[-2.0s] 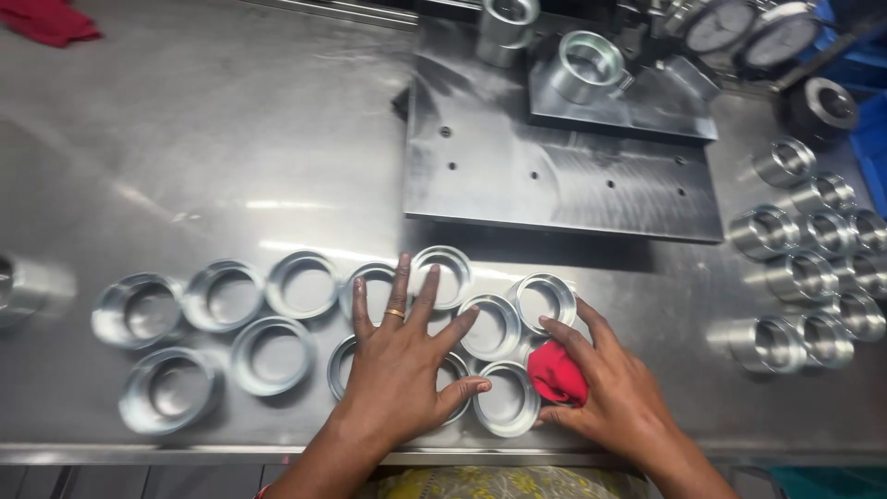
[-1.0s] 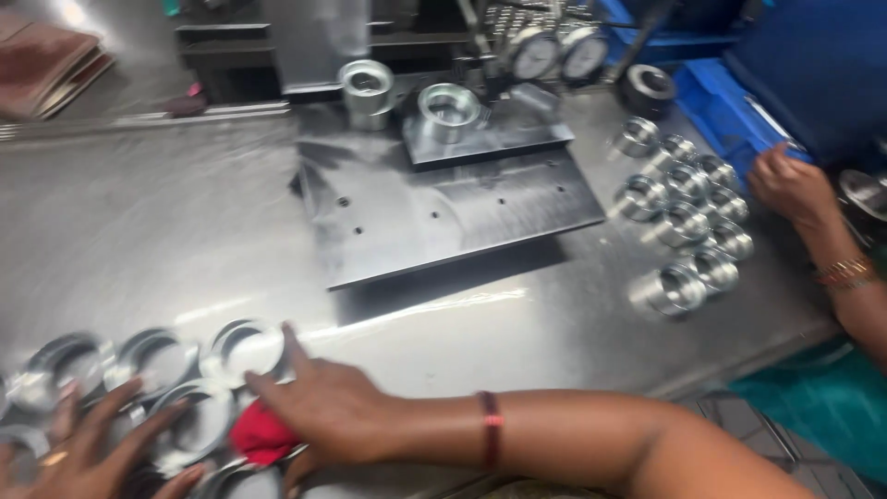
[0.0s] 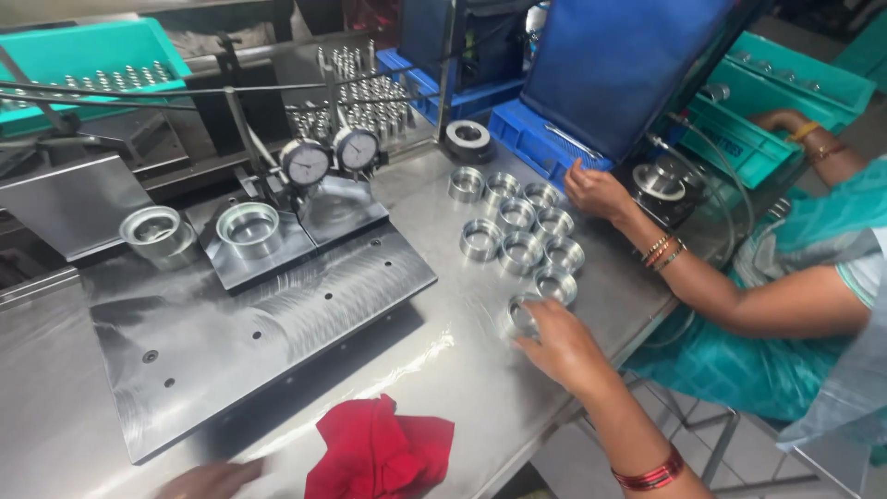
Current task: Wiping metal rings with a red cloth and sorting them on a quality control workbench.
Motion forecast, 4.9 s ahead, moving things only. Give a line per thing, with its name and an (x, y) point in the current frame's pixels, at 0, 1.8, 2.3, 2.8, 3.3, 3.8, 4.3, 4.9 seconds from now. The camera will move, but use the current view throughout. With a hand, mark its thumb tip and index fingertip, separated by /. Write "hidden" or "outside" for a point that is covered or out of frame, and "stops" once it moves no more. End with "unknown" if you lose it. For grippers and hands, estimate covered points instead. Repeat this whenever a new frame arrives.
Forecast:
shiny metal ring: (527, 313) (339, 171) (332, 166) (359, 294) (351, 357) (320, 323) stops
shiny metal ring: (480, 240) (480, 240) (479, 219) (353, 194) (340, 175) (341, 187) (395, 387) hidden
shiny metal ring: (521, 252) (521, 252) (521, 252) (521, 252) (521, 252) (470, 209) (342, 187) (342, 184)
right hand: (514, 340)/(519, 302) (347, 201)/(337, 189) (477, 243)/(479, 227) (365, 219)/(361, 206) (452, 221)/(454, 195) (474, 233)/(478, 215) (356, 215)/(346, 205) (426, 177)/(416, 156)

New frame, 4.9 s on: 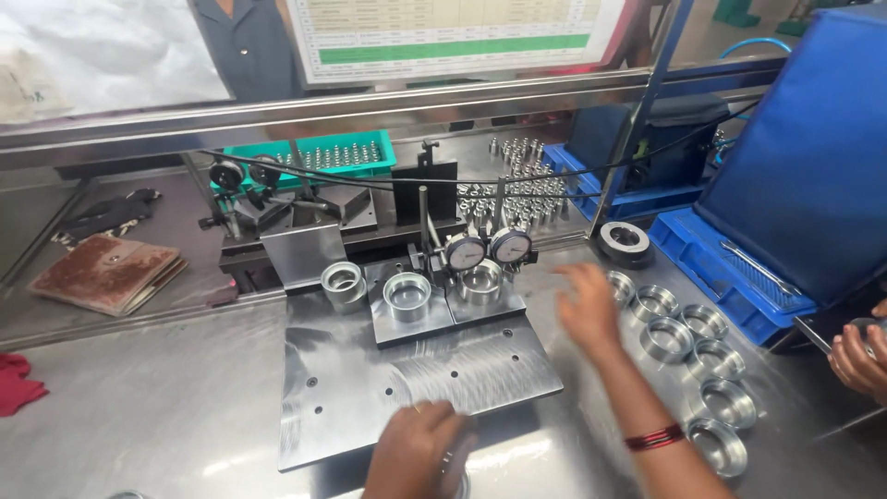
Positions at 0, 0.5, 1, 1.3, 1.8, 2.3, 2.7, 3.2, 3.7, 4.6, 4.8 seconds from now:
shiny metal ring: (480, 281) (478, 273) (548, 432) (505, 469) (430, 470) stops
shiny metal ring: (617, 288) (608, 318) (542, 297) (490, 282) (487, 273) (474, 300) (566, 491) (521, 496) stops
shiny metal ring: (667, 340) (667, 340) (667, 340) (667, 340) (667, 340) (642, 360) (532, 303) (494, 272) (493, 269) (557, 472) (528, 461)
shiny metal ring: (654, 304) (654, 304) (654, 304) (654, 304) (654, 304) (654, 304) (654, 304) (654, 304) (662, 292) (654, 342) (649, 346)
left hand: (473, 444)/(469, 427) (482, 324)/(480, 280) (523, 464)/(533, 446) outside/(502, 497) (491, 381)/(486, 349) (480, 337)/(474, 326) outside outside (506, 441)/(484, 405) outside outside/(517, 496)
right hand: (561, 290)/(555, 269) (596, 340)/(601, 321) (542, 329)/(544, 312) (491, 312)/(485, 300) (620, 333)/(636, 296) (632, 382)/(638, 367) (536, 333)/(538, 318) (489, 297)/(479, 284) (639, 322)/(648, 299) (653, 360)/(654, 346) (640, 365)/(645, 352)

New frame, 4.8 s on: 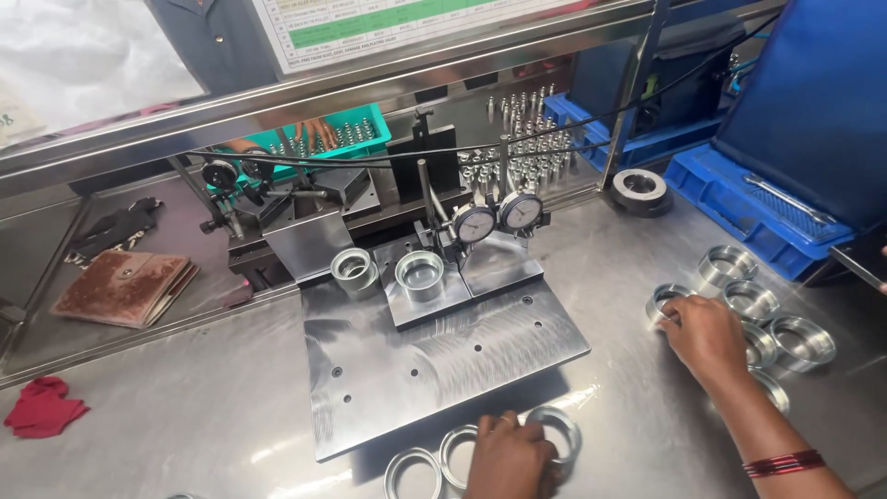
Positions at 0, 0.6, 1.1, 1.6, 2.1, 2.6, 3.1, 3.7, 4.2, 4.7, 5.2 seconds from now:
shiny metal ring: (552, 435) (511, 449) stops
shiny metal ring: (669, 305) (636, 293) (506, 273) (495, 251) (495, 253) (577, 478) outside stops
shiny metal ring: (766, 392) (766, 392) (766, 392) (766, 392) (745, 390) (637, 338) (496, 262) (483, 242) (573, 380) (554, 419) (557, 415)
shiny metal ring: (755, 345) (755, 345) (755, 345) (755, 345) (755, 345) (755, 345) (755, 345) (695, 325) (554, 264) (486, 246) (478, 260)
shiny metal ring: (748, 301) (748, 301) (748, 301) (748, 301) (748, 301) (748, 301) (748, 301) (748, 301) (748, 301) (748, 301) (675, 333)
left hand: (556, 480)/(546, 467) (517, 487)/(507, 449) outside/(497, 461) (499, 413)/(501, 374) (499, 292)/(500, 271) outside outside/(517, 497) (489, 296)/(493, 258) (555, 426)/(562, 415) (560, 421)/(544, 415) (491, 293)/(488, 270)
right hand: (662, 324)/(667, 310) (640, 315)/(648, 303) (516, 296)/(506, 285) (561, 287)/(554, 260) (720, 429)/(733, 400) (647, 364)/(655, 345) (503, 288)/(496, 279) (668, 346)/(683, 314) (564, 299)/(561, 283) (530, 268)/(519, 245) (666, 355)/(675, 330)

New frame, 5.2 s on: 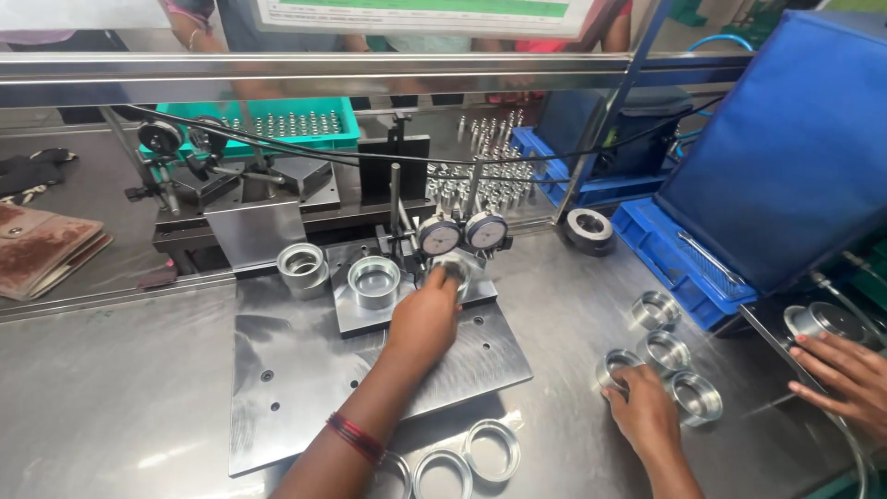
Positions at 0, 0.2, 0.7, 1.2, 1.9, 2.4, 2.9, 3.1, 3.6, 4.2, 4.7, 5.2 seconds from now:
shiny metal ring: (446, 274) (474, 340) (540, 495) outside stops
shiny metal ring: (619, 370) (599, 349) (475, 262) (461, 255) (534, 479) (564, 430) (560, 446) stops
shiny metal ring: (692, 396) (692, 396) (692, 396) (698, 384) (477, 284) (463, 260) (472, 262) (466, 294) (426, 439) outside outside outside
shiny metal ring: (664, 351) (664, 351) (664, 351) (664, 351) (664, 351) (641, 351) (622, 351) (597, 334) (463, 272) outside outside outside
left hand: (453, 310)/(453, 285) (470, 381)/(470, 369) outside (484, 349)/(482, 307) outside/(515, 492) (551, 463)/(555, 457) (492, 304)/(488, 268) (472, 327)/(468, 318) unknown
right hand: (607, 390)/(618, 366) (599, 368)/(605, 355) (471, 288)/(465, 275) (673, 399)/(694, 375) (489, 309)/(484, 300) (592, 310)/(585, 290) (610, 375)/(615, 358) (591, 355)/(599, 339) (472, 294)/(462, 283) outside outside outside

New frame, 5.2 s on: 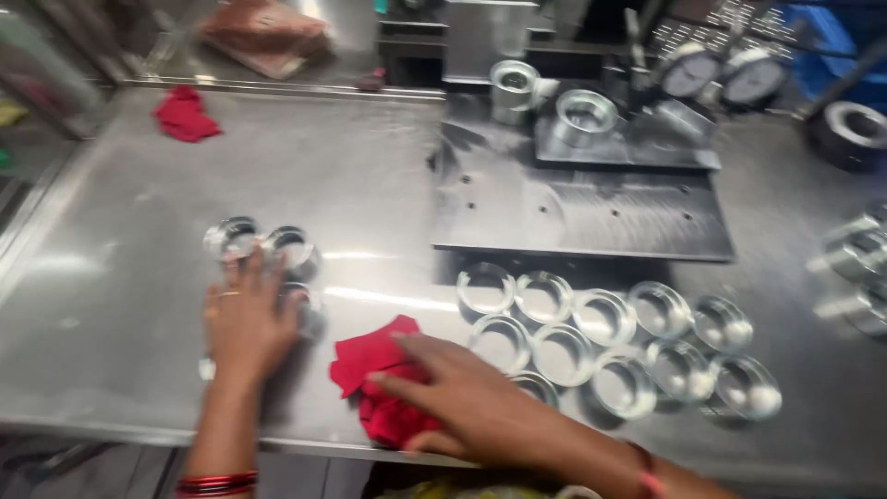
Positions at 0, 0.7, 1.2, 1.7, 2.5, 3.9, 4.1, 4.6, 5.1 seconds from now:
red wiping cloth: (385, 381) (599, 358) (561, 335) (508, 379) (604, 384) (522, 362) (534, 350) (600, 424) (580, 416)
shiny metal ring: (485, 290) (485, 290) (487, 338) (503, 346) (538, 363) (335, 297) stops
shiny metal ring: (499, 345) (499, 345) (499, 345) (499, 345) hidden hidden (555, 392) (554, 369) (515, 346)
shiny metal ring: (294, 308) (253, 257) stops
left hand: (300, 295)/(282, 253) (459, 319)/(477, 285) (481, 352)/(481, 353) (549, 411)/(543, 376) (514, 366)/(534, 311) (553, 414)/(552, 394) (568, 442)/(556, 413) (557, 407)/(551, 386) (483, 324)/(506, 270)
right hand: (407, 450)/(375, 376) (626, 378)/(602, 323) (573, 364)/(583, 297) (555, 384)/(528, 333) (600, 403)/(584, 327) (530, 387)/(520, 350) (559, 378)/(548, 327) (601, 405)/(580, 344) (595, 421)/(571, 370)

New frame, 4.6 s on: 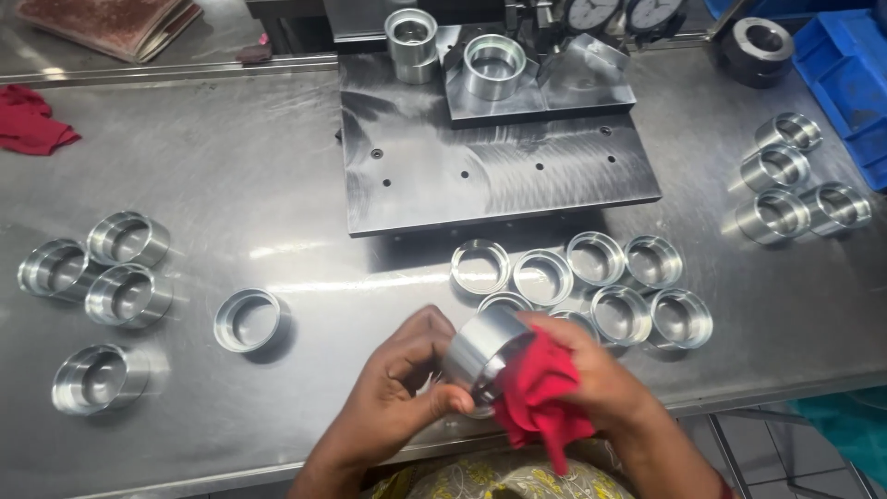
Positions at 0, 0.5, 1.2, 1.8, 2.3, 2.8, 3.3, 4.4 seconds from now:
red wiping cloth: (541, 395) (514, 394) (547, 323) (498, 349) (475, 371) (584, 405) (556, 386) (565, 322)
shiny metal ring: (485, 353) (441, 340) (307, 324) stops
shiny metal ring: (504, 305) (504, 305) (504, 305) (504, 305) (504, 305) (504, 305) (504, 305) (451, 327)
shiny metal ring: hidden hidden (475, 390) (523, 387) (513, 405) (515, 363) (430, 386) (307, 394)
left hand: (477, 410)/(473, 384) (382, 342)/(412, 267) (449, 420)/(470, 381) (507, 414)/(502, 397) (509, 422)/(498, 383) (466, 387)/(493, 339) (350, 351)/(448, 295) (456, 371)/(450, 364)
right hand: (531, 386)/(505, 325) (527, 404)/(493, 360) (568, 332)/(543, 290) (497, 390)/(488, 336) (498, 393)/(468, 357) (575, 400)/(545, 330) (562, 399)/(544, 366) (595, 336)/(561, 283)

